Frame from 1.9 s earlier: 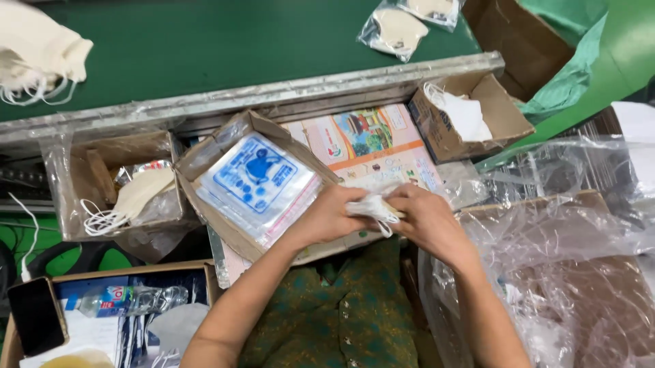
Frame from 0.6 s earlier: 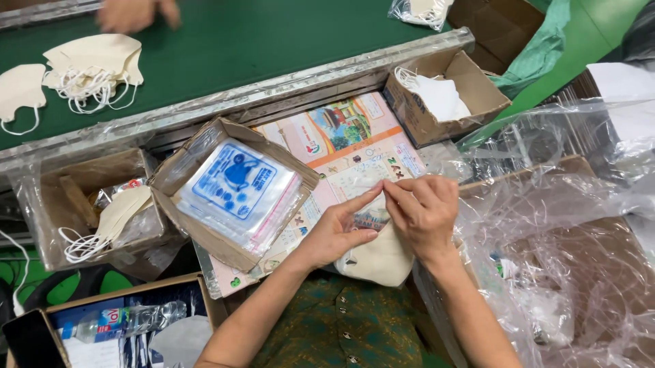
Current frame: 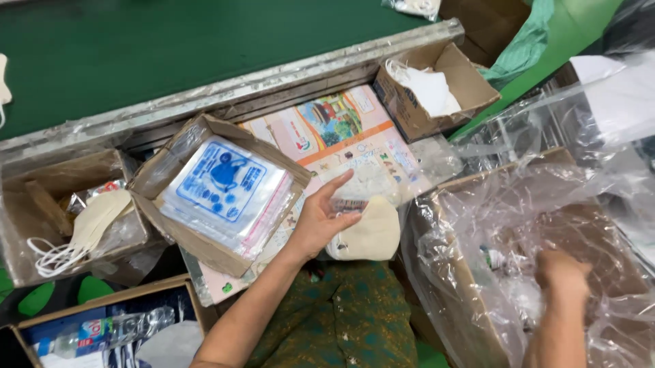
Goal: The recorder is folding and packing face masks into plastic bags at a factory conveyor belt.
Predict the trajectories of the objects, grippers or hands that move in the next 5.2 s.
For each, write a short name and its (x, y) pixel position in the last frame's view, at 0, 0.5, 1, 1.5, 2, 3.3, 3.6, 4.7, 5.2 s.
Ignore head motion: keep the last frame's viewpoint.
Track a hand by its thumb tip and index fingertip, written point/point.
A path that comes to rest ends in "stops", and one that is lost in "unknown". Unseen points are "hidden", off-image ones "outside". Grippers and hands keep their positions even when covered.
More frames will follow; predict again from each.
cream mask stack in clear bag: (366, 229) (360, 237) (337, 259) (317, 170) (373, 7) stops
stack of cream face masks: hidden hidden hidden outside outside outside outside (142, 67) (329, 180)
left hand: (359, 217)/(353, 172) (351, 223)/(353, 187) (280, 216)/(289, 222) (250, 157)/(238, 130) (191, 163)/(180, 145) (140, 96)/(116, 63) (141, 98)/(119, 66) (139, 84)/(123, 69) (286, 167)/(285, 133)
right hand: (538, 232)/(542, 211) (397, 217)/(384, 204) (400, 231)/(388, 235) (357, 147)/(374, 151) (322, 125)/(317, 119) (346, 141)/(341, 155) (343, 144)/(338, 158) (330, 150)/(328, 163) (339, 170)/(335, 140)

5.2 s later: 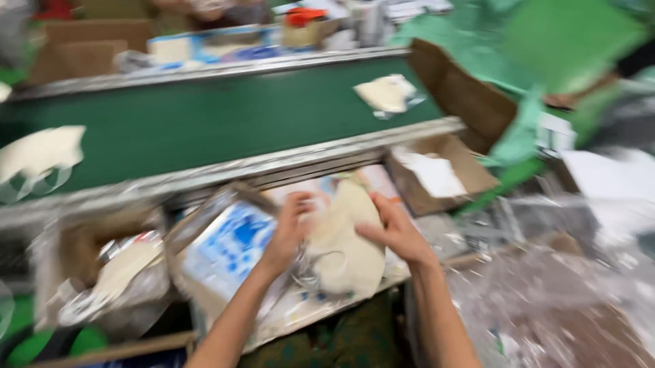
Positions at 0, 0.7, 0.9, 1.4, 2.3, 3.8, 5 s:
stack of cream face masks: (344, 240) (344, 235) (344, 263) (347, 275) (354, 263) (373, 260) (371, 291)
clear plastic bag: hidden hidden hidden hidden (294, 266) (360, 262) (373, 280)
left hand: (311, 225)/(310, 196) (343, 267)/(337, 247) (343, 281)/(332, 247) (364, 291)/(337, 245) (302, 256)/(300, 244) (346, 282)/(342, 235) (366, 278)/(370, 240)
right hand: (358, 229)/(354, 203) (366, 254)/(388, 224) (367, 276)/(388, 224) (351, 283)/(350, 267) (348, 286)/(351, 267) (388, 274)/(385, 258) (398, 259)/(398, 245)

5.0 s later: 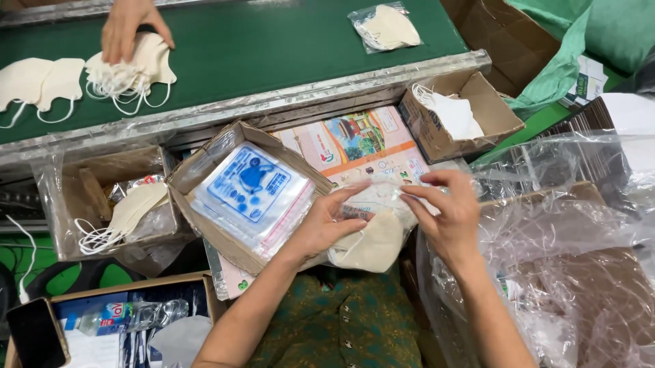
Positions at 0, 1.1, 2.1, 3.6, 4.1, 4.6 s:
stack of cream face masks: (368, 238) (397, 265) (392, 289) (405, 20) stops
stack of cream face masks: hidden hidden hidden (26, 83) (26, 83) (151, 72)
clear plastic bag: (370, 227) (396, 255) (390, 284) (406, 21) stops
left hand: (364, 226)/(371, 188) (395, 245)/(397, 196) (348, 219)/(355, 227) (191, 85)/(159, 52) (166, 85)/(109, 29) (171, 81)/(166, 69)
right hand: (399, 207)/(400, 193) (570, 298)/(567, 281) (455, 255)/(445, 260) (372, 162)/(367, 172) (368, 162)/(364, 176) (365, 163)/(363, 177)

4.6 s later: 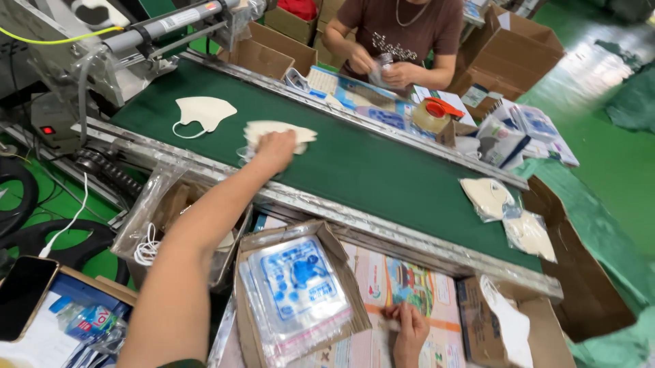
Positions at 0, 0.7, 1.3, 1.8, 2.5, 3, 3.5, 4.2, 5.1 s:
stack of cream face masks: (278, 136) outside outside outside outside (382, 350) outside outside outside
clear plastic bag: hidden hidden hidden hidden (300, 286) (333, 321) (396, 350) outside outside
left hand: (287, 147)/(288, 137) (354, 311)/(360, 285) outside/(397, 353) outside (323, 300)/(322, 299) (351, 318)/(351, 312) outside/(387, 341) outside outside/(421, 361)
right hand: (407, 304)/(398, 316) outside outside/(461, 365) outside/(385, 348) outside/(394, 363) (361, 362)/(373, 342) outside/(417, 359) outside outside

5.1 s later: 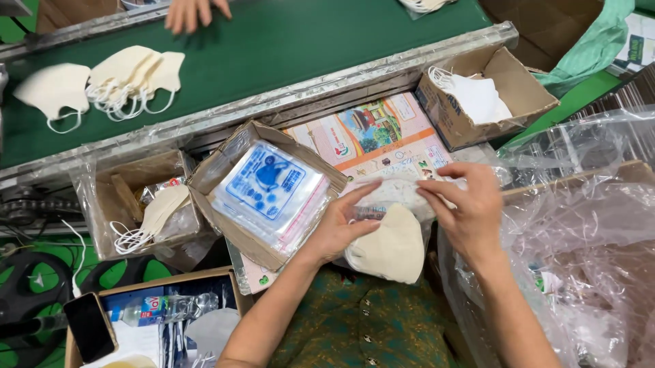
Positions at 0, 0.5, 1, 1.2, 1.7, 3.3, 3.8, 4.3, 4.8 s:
stack of cream face masks: (387, 243) (394, 258) (391, 238) (395, 233) (385, 249) hidden hidden hidden (384, 49)
clear plastic bag: (387, 230) (392, 247) (391, 229) (393, 224) (383, 245) hidden hidden hidden (384, 50)
left hand: (379, 227)/(383, 185) (389, 244)/(397, 196) (381, 226)/(371, 178) (384, 225)/(376, 178) (353, 215)/(367, 197) unknown
right hand: (424, 191)/(425, 180) (407, 199)/(409, 195) outside (562, 245)/(574, 222) (434, 224)/(419, 209) (372, 173)/(372, 172) unknown

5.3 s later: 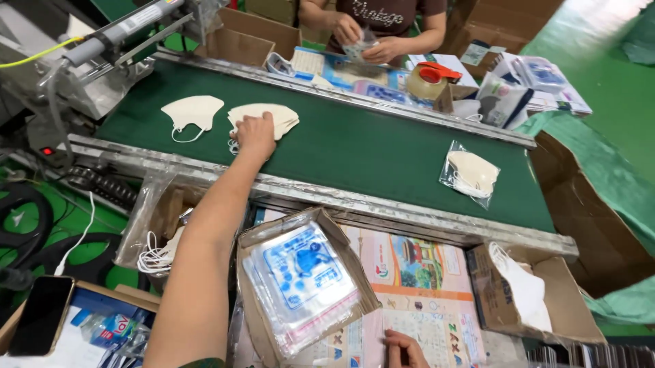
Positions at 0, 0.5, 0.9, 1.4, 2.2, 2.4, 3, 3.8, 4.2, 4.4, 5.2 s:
stack of cream face masks: (264, 121) (416, 292) (492, 360) outside outside outside outside outside outside outside outside
clear plastic bag: hidden hidden hidden hidden hidden hidden (303, 281) (416, 337) (430, 364) (436, 360) outside
left hand: (272, 138)/(264, 117) (389, 282)/(403, 254) (376, 333)/(372, 290) (395, 366)/(404, 336) outside/(398, 310) outside/(418, 354) (327, 276)/(327, 278) (409, 343)/(419, 296) outside/(443, 335) outside/(434, 365) outside/(450, 350)
right hand: (394, 338)/(391, 340) (435, 289)/(452, 250) (463, 350)/(476, 325) (416, 365)/(466, 339) (387, 360)/(408, 323) outside/(401, 328) outside/(410, 354) (428, 348)/(437, 338) outside outside outside

